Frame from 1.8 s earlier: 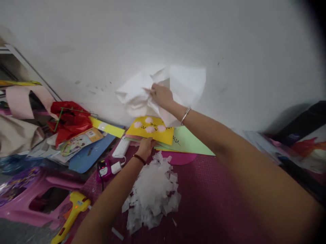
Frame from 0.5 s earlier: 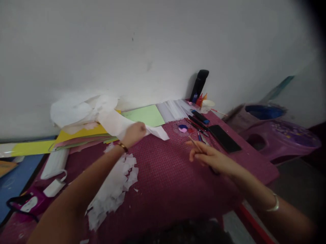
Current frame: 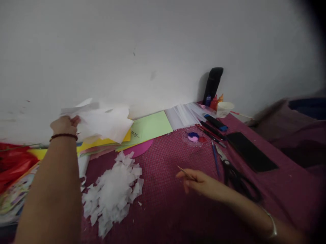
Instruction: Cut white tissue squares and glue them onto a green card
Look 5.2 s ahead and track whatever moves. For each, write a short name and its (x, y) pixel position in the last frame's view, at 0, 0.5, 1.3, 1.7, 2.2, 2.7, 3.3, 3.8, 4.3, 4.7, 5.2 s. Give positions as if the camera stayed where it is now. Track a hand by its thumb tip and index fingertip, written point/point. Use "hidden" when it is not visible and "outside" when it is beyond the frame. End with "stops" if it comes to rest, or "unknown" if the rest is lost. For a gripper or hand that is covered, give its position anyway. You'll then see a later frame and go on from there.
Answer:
thin wooden stick: (187, 174) (190, 174) (186, 181) (186, 182) (185, 183) (186, 183) (185, 184) (200, 158) (198, 156) (197, 155) (192, 148)
light green card: (152, 127) (152, 127) (152, 127) (152, 127) (151, 124) (150, 124) (150, 122) (158, 124) (187, 200) (183, 200) (179, 193)
right hand: (184, 184)/(177, 180) (185, 181)/(179, 181) (188, 187)/(180, 186) (189, 185)/(182, 187) (189, 185)/(183, 188) (190, 184)/(183, 186) (189, 185)/(184, 189) (194, 160)/(187, 161) unknown

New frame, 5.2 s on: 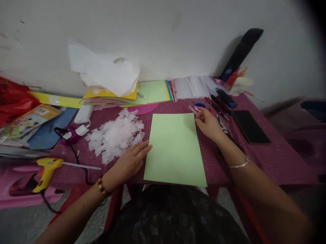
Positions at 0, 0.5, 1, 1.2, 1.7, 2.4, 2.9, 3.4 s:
thin wooden stick: (197, 115) (200, 121) (193, 122) (195, 121) (196, 126) (200, 130) stops
light green card: (175, 148) (169, 143) stops
blue paintbrush: (221, 118) (221, 118) (221, 118) (221, 118) (221, 118) (221, 118) (224, 122) (227, 125)
left hand: (142, 157)/(153, 149) (146, 142)/(151, 140) (172, 174)/(190, 174) (170, 164)/(183, 165) (164, 149)/(177, 149) (170, 159)/(178, 153) (170, 159)/(178, 152) (171, 167)/(179, 154)
right hand: (197, 120)/(196, 109) (200, 123)/(195, 119) (197, 126)/(190, 117) (202, 125)/(192, 120) (200, 125)/(194, 124) (216, 121)/(215, 119) (216, 126)/(214, 121) (221, 122)/(221, 123)

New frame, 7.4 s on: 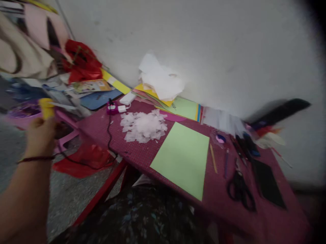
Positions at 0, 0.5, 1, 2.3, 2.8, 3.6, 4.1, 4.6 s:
yellow hot glue gun: hidden (142, 110) (201, 141) hidden hidden (164, 128) (161, 131) hidden
red pencil: (237, 149) (237, 149) (237, 149) (237, 149) (236, 146) (208, 139) (215, 147) (208, 131)

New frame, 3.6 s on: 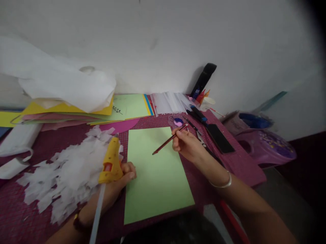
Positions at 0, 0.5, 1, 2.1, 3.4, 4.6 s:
yellow hot glue gun: (111, 164) (109, 174) hidden (118, 149) stops
red pencil: (170, 139) (180, 141) (166, 131) (166, 136) (162, 141) (201, 127)
left hand: (134, 173)/(126, 180) (136, 184)/(127, 192) unknown
right hand: (177, 133)/(173, 135) (187, 138)/(185, 140) (173, 128)/(167, 130) (161, 135)/(160, 135) (157, 140)/(155, 140) (186, 123)/(184, 126)

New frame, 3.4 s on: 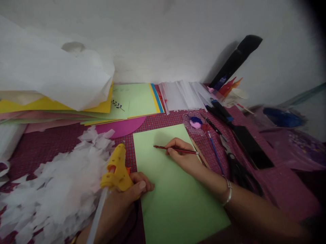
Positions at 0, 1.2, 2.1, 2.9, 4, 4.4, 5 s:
red pencil: (176, 150) (247, 142) (206, 150) (207, 151) (204, 151) stops
right hand: (169, 150)/(167, 151) (221, 134)/(218, 139) (195, 149)/(195, 150) (195, 149)/(195, 150) (193, 148)/(192, 150) stops

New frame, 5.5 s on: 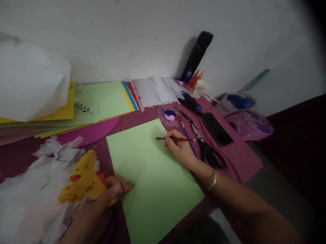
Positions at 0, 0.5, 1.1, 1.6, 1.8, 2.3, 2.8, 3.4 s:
red pencil: (176, 139) (181, 135) (175, 139) (183, 133) (189, 138) (170, 180) (166, 173) (165, 174)
right hand: (166, 139)/(166, 141) (173, 133)/(170, 135) (167, 139)/(166, 141) (174, 131)/(173, 133) (179, 137)/(177, 138) (158, 180)/(157, 182) (155, 174)/(156, 177) (155, 176)/(155, 179)

